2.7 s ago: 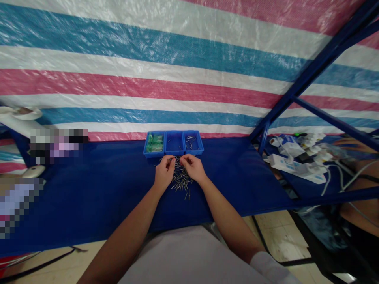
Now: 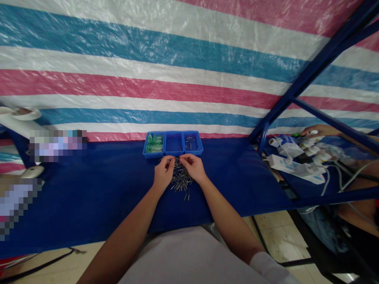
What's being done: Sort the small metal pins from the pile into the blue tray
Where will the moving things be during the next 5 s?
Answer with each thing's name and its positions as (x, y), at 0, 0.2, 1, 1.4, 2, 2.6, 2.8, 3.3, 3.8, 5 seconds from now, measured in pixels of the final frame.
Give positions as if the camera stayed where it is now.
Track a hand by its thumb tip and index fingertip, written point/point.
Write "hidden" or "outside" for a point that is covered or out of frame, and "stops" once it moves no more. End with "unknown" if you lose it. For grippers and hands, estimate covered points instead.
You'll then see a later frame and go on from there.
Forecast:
left hand: (173, 160)/(174, 159) (173, 160)/(174, 159) (173, 160)/(174, 163) (175, 161)/(175, 157) (173, 160)/(175, 165) (176, 161)/(177, 162) (175, 161)/(176, 164) (177, 161)/(177, 159) (174, 160)/(176, 167) (175, 160)/(176, 164)

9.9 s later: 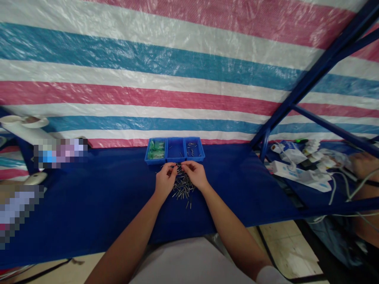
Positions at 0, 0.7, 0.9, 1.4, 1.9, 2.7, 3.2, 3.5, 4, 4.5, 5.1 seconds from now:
left hand: (176, 167)/(176, 165) (175, 167)/(176, 167) (175, 167)/(176, 168) (175, 167)/(175, 165) (175, 167)/(175, 166) (176, 167)/(176, 170) (177, 168)/(178, 168) (179, 170)/(181, 166) (178, 169)/(179, 166) (178, 168)/(179, 167) (177, 168)/(177, 174)
right hand: (182, 165)/(181, 164) (181, 166)/(180, 164) (181, 167)/(179, 165) (182, 165)/(181, 163) (182, 165)/(181, 164) (182, 166)/(180, 164) (181, 167)/(179, 165) (180, 168)/(178, 168) (180, 167)/(180, 166) (181, 166)/(180, 170) (183, 163)/(183, 172)

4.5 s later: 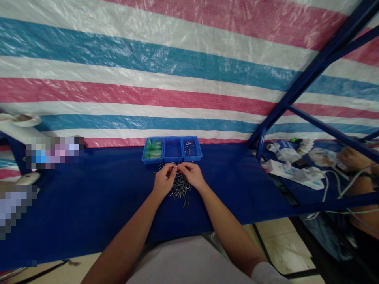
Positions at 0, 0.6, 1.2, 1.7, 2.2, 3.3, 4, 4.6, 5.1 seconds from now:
small metal pin: (177, 166) (179, 165) (186, 160) hidden hidden hidden hidden hidden hidden
left hand: (176, 168)/(176, 167) (174, 167)/(175, 173) (171, 166)/(172, 176) (171, 166)/(172, 176) (172, 166)/(173, 175) (175, 168)/(175, 164) (172, 166)/(173, 169) (174, 167)/(174, 164) (173, 167)/(174, 169)
right hand: (178, 165)/(177, 169) (180, 162)/(180, 171) (187, 157)/(187, 169) (186, 160)/(183, 160) (181, 171)/(178, 166) (178, 168)/(179, 163) stops

